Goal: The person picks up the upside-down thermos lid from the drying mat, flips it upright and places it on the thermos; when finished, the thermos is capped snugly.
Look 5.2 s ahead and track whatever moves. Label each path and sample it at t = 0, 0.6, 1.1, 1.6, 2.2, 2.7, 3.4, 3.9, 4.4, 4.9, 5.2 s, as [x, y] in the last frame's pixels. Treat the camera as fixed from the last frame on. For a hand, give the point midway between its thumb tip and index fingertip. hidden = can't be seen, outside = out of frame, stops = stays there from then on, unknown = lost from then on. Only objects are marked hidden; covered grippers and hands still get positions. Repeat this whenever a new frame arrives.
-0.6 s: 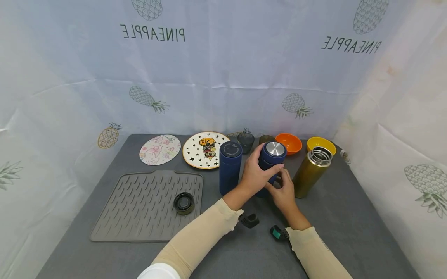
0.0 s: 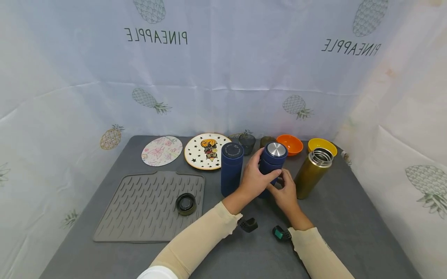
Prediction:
gold thermos lid with steel top: [186, 204] [186, 204] [186, 204] [186, 203] [185, 203] [185, 205] [188, 200] [194, 186] [215, 172] [263, 179] [286, 183]
left hand: [274, 158] [269, 164] [241, 177] [205, 187] [191, 201] [187, 206] [192, 202] [197, 188] [220, 176] [267, 183] [291, 184]
right hand: [270, 176] [273, 174] [284, 175] [301, 179] [334, 179] [326, 179] [315, 180] stops

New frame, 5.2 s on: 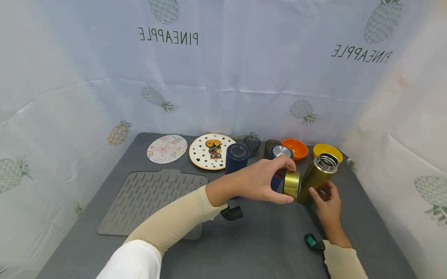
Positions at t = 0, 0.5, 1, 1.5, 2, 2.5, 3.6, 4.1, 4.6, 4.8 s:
gold thermos lid with steel top: [291, 184] [320, 182] [340, 168] [335, 159] [334, 159] [333, 158] [330, 159] stops
left hand: [297, 187] [329, 185] [350, 169] [343, 157] [341, 156] [339, 155] [339, 158] [333, 156] stops

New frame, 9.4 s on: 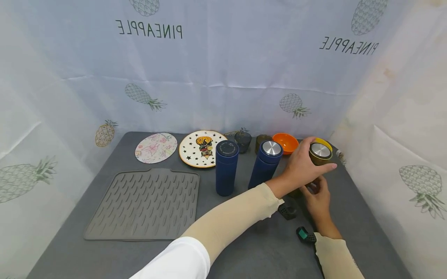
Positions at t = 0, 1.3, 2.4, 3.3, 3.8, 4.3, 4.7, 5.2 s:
left hand: [328, 151] [321, 153] [324, 151] [318, 153] [327, 152] [321, 153] [317, 155] [324, 154]

